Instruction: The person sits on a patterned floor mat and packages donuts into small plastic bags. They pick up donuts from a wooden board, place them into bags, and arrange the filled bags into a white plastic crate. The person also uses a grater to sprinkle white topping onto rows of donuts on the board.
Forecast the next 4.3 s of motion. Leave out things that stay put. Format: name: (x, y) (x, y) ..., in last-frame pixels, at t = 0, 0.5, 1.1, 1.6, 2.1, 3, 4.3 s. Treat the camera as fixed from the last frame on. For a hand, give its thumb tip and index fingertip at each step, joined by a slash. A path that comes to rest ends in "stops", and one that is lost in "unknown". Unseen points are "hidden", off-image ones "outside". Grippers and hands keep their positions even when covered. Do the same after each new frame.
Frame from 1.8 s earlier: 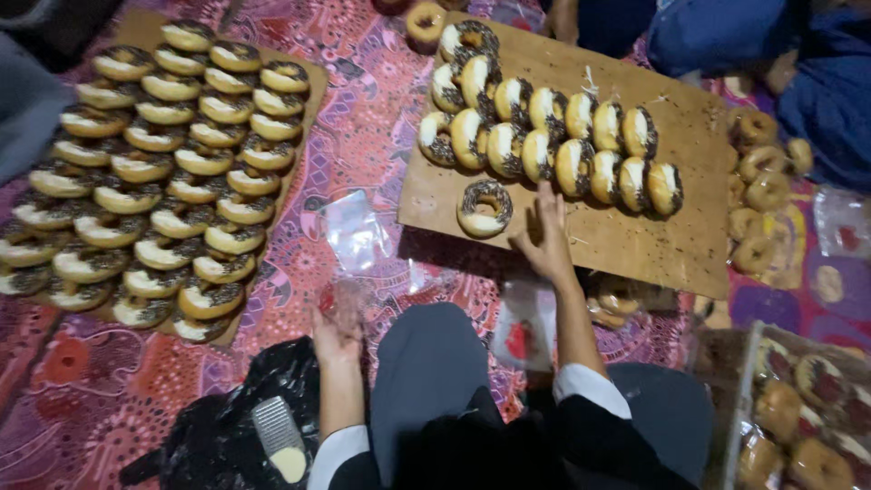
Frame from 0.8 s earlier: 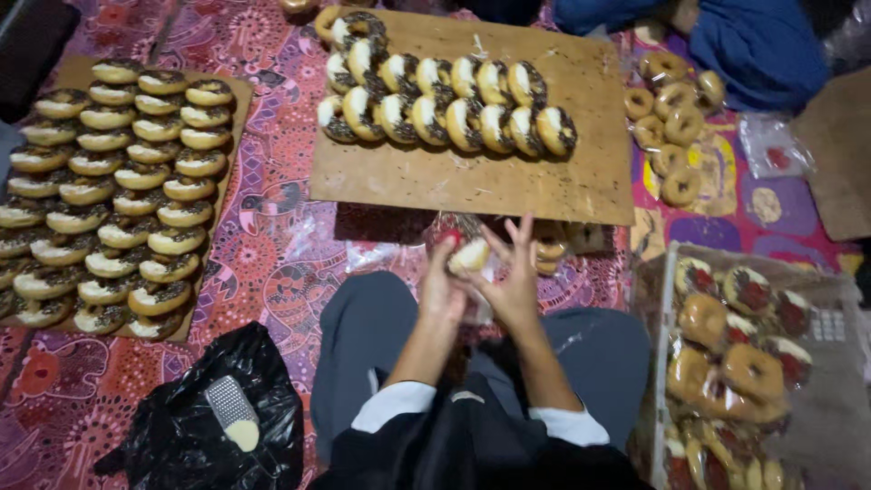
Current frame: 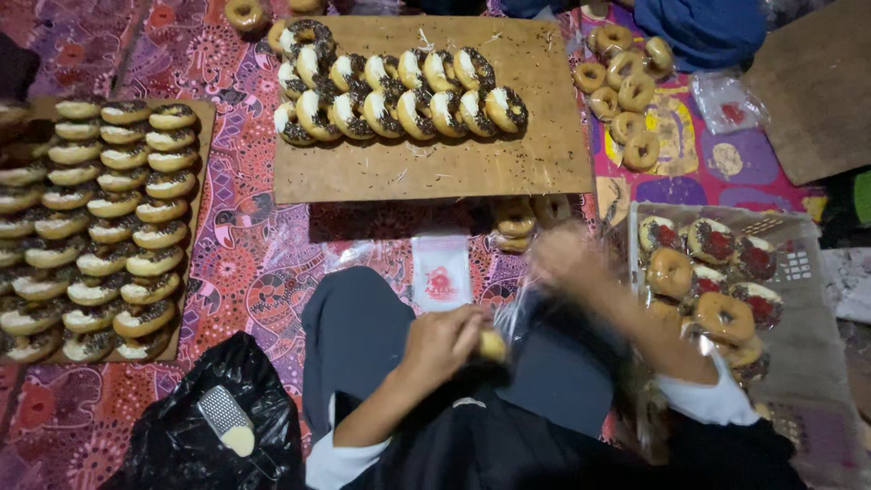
chocolate sprinkle and cheese donut: (486, 343) (440, 346) (357, 338) (707, 326) (709, 339) stops
chocolate sprinkle and cheese donut: (506, 110) (506, 110) (506, 110) (506, 110) (506, 110) (540, 159) (502, 292)
clear plastic bag with red logo: (490, 340) (439, 345) (356, 337) (707, 326) (709, 339) stops
clear plastic bag with red logo: (441, 272) (441, 272) (441, 272) (441, 272) (440, 276) (387, 254) (504, 292)
left hand: (471, 322)/(479, 319) (410, 297)/(432, 298) (347, 359)/(343, 351) (421, 297)/(410, 256) (424, 296)/(412, 256) (363, 261)/(382, 254) (477, 266)/(489, 260)
right hand: (519, 296)/(508, 274) (449, 310)/(441, 300) (388, 322)/(391, 324) (641, 295)/(663, 288) (428, 298)/(433, 289) (536, 196)/(589, 152) (515, 266)/(513, 257)

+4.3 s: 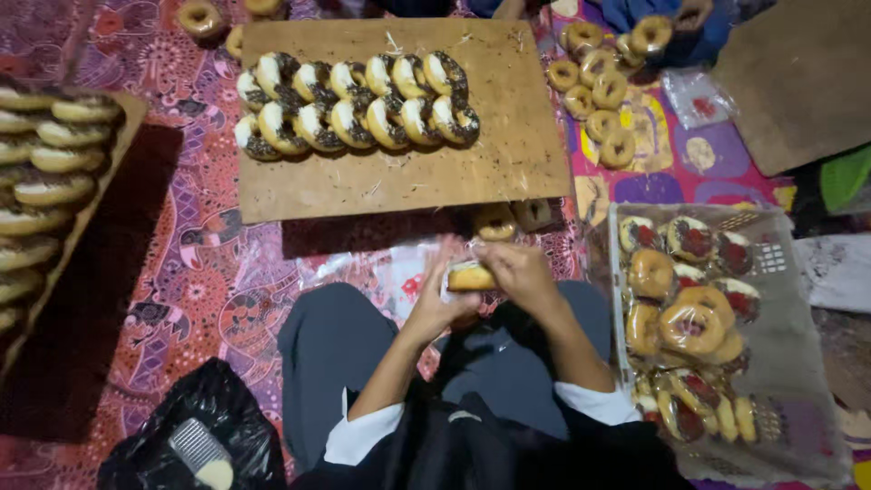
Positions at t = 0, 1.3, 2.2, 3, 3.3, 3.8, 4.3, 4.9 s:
chocolate sprinkle and cheese donut: (471, 276) (431, 347) (540, 273) hidden hidden hidden hidden hidden
chocolate sprinkle and cheese donut: (456, 120) (456, 120) (456, 120) (456, 120) (456, 120) (456, 120) (456, 120) (470, 155)
clear plastic bag with red logo: (465, 272) (428, 348) (534, 271) hidden hidden hidden hidden hidden
clear plastic bag with red logo: hidden hidden (402, 247) (402, 247) (412, 241) (405, 248) (238, 149) (311, 220)
left hand: (446, 253)/(458, 247) (414, 320)/(450, 303) (414, 316)/(402, 284) (415, 297)/(400, 244) (420, 300)/(399, 251) (387, 259)/(360, 261) (297, 206)/(302, 202) (293, 237)/(311, 222)
right hand: (483, 250)/(480, 241) (449, 355)/(432, 326) (555, 291)/(572, 277) (426, 253)/(424, 243) (423, 267)/(421, 258) (419, 259)/(403, 249) (460, 157)/(479, 152) (460, 194)/(521, 154)

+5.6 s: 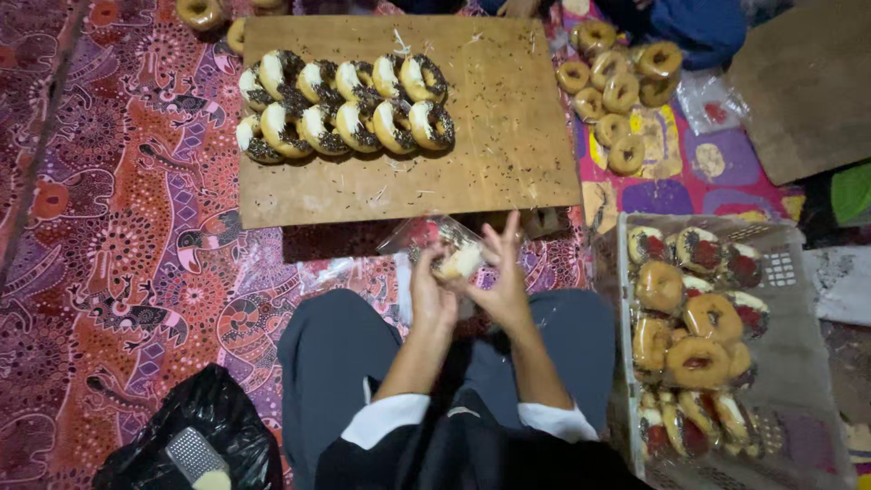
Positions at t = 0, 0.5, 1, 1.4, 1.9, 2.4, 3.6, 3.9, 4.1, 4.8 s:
chocolate sprinkle and cheese donut: (457, 260) (480, 317) (472, 378) (395, 335) (410, 344) (705, 352) stops
chocolate sprinkle and cheese donut: (431, 125) (431, 125) (431, 125) (431, 125) (431, 125) (431, 125) (431, 125) (446, 140) (466, 167) (443, 259)
clear plastic bag with red logo: (435, 248) (479, 310) (472, 377) (395, 335) (410, 344) (705, 352) stops
clear plastic bag with red logo: hidden hidden hidden hidden (437, 277) (437, 277) (362, 267) (351, 262) (346, 263) (416, 252)
left hand: (437, 247)/(438, 239) (450, 283)/(462, 274) (469, 375)/(478, 373) (348, 320)/(356, 315) (390, 370)/(385, 353) (423, 310)/(409, 256) (345, 258)/(361, 252) (329, 264)/(345, 254) (325, 269)/(345, 257) (415, 245)/(399, 244)
right hand: (448, 279)/(518, 208) (492, 265)/(487, 255) (499, 367)/(473, 319) (403, 287)/(393, 287) (427, 338)/(429, 316) (497, 262)/(492, 248) (434, 234)/(443, 204) (441, 157)/(482, 124) (473, 206)/(515, 152) (445, 281)/(514, 212)

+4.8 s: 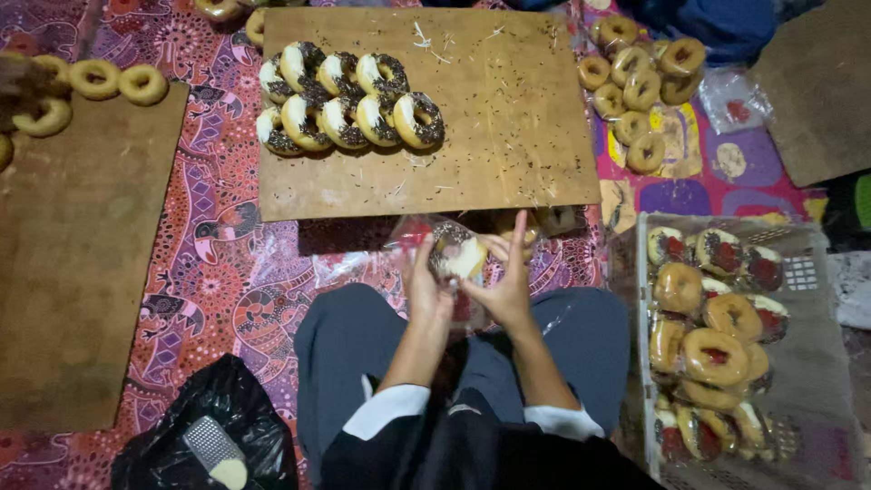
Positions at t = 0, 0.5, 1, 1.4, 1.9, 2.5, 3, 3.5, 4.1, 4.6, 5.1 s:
chocolate sprinkle and cheese donut: (456, 255) (454, 261) (467, 311) (472, 366) (410, 337) (559, 325) (744, 438) stops
chocolate sprinkle and cheese donut: (418, 121) (418, 121) (418, 121) (418, 121) (418, 121) (418, 121) (418, 121) (418, 121) (418, 121) (463, 177) (466, 200)
clear plastic bag with red logo: (429, 248) (447, 254) (467, 304) (476, 361) (410, 337) (559, 325) (744, 438) stops
clear plastic bag with red logo: hidden hidden hidden hidden hidden (448, 291) (470, 307) (464, 308) (421, 260) (347, 283) (378, 233)
left hand: (426, 241)/(408, 240) (442, 256)/(449, 247) (443, 277)/(454, 269) (470, 355)/(477, 348) (369, 326)/(371, 330) (465, 307)/(464, 297) (478, 291)/(481, 297) (453, 289)/(454, 292) (365, 247)/(366, 233) (323, 274)/(342, 264) (348, 225)/(370, 210)
right hand: (456, 277)/(528, 209) (454, 285)/(515, 222) (484, 274)/(478, 262) (510, 309)/(501, 290) (420, 302)/(408, 303) (596, 336)/(598, 321) (557, 332)/(576, 297) (468, 312)/(475, 277) (422, 309)/(414, 273) (471, 205)/(491, 135) (467, 226)/(531, 158)

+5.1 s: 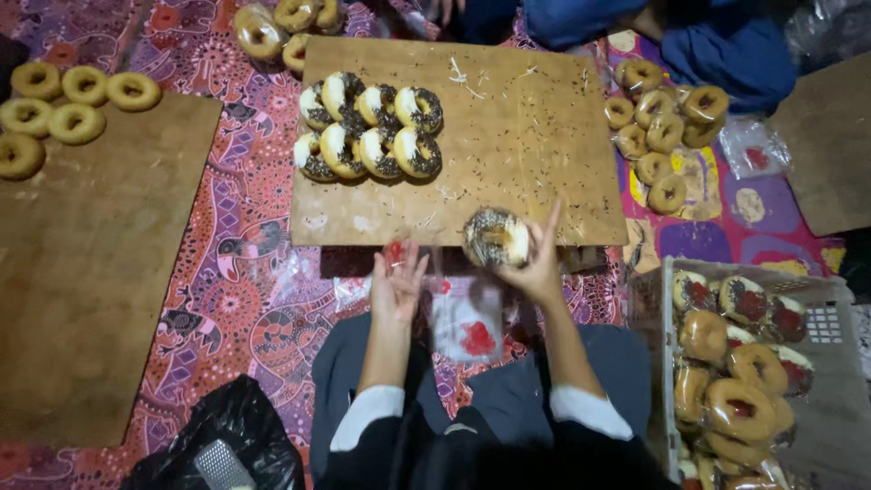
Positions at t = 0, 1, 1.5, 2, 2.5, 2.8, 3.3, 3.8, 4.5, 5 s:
chocolate sprinkle and cheese donut: (495, 241) (516, 353) (510, 449) (388, 341) (590, 345) (762, 394) (737, 375) stops
chocolate sprinkle and cheese donut: (380, 152) (380, 152) (380, 152) (380, 152) (380, 152) (380, 152) (380, 152) (380, 152) (419, 186) (418, 267)
clear plastic bag with red logo: (404, 265) (514, 346) (510, 449) (388, 341) (590, 345) (763, 394) (737, 375) stops
clear plastic bag with red logo: hidden hidden hidden (484, 330) (484, 330) (483, 332) (472, 351) (392, 295) (305, 270) (382, 267)
left hand: (373, 254)/(396, 240) (477, 320)/(489, 312) (499, 404)/(509, 380) (370, 378)/(365, 377) (459, 339)/(453, 327) (471, 312)/(470, 313) (447, 318)/(453, 324) (372, 287)/(361, 268) (296, 278)/(314, 261) (395, 259)/(395, 251)
right hand: (494, 266)/(561, 202) (524, 312)/(521, 303) (534, 413)/(511, 376) (421, 361)/(419, 357) (591, 355)/(594, 345) (712, 390)/(753, 377) (476, 338)/(477, 317) (404, 340)/(396, 313) (426, 221)/(475, 160) (421, 296)/(479, 222)

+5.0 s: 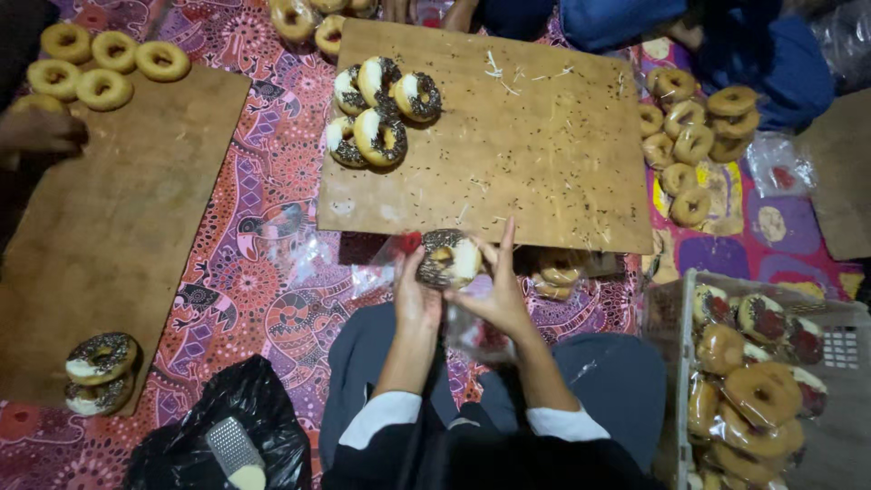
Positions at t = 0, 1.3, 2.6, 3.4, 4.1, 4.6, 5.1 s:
chocolate sprinkle and cheese donut: (448, 260) (529, 447) (785, 441) hidden hidden hidden outside
chocolate sprinkle and cheese donut: (380, 137) (380, 137) (380, 137) (380, 137) (441, 195) (447, 287) (491, 300)
clear plastic bag with red logo: (415, 256) (547, 463) (788, 442) hidden hidden hidden outside
clear plastic bag with red logo: hidden (491, 326) (491, 326) (445, 306) (323, 263) (379, 291) (494, 321)
left hand: (420, 253)/(421, 244) (511, 382)/(514, 368) (540, 378)/(534, 336) (427, 293)/(413, 279) (320, 262)/(338, 248) (390, 260)/(381, 249) (466, 285)/(467, 273)
right hand: (447, 290)/(511, 220) (535, 370)/(528, 350) (768, 442)/(789, 432) (439, 339)/(444, 328) (434, 223)/(486, 168) (450, 307)/(516, 233) (491, 333)/(554, 263)

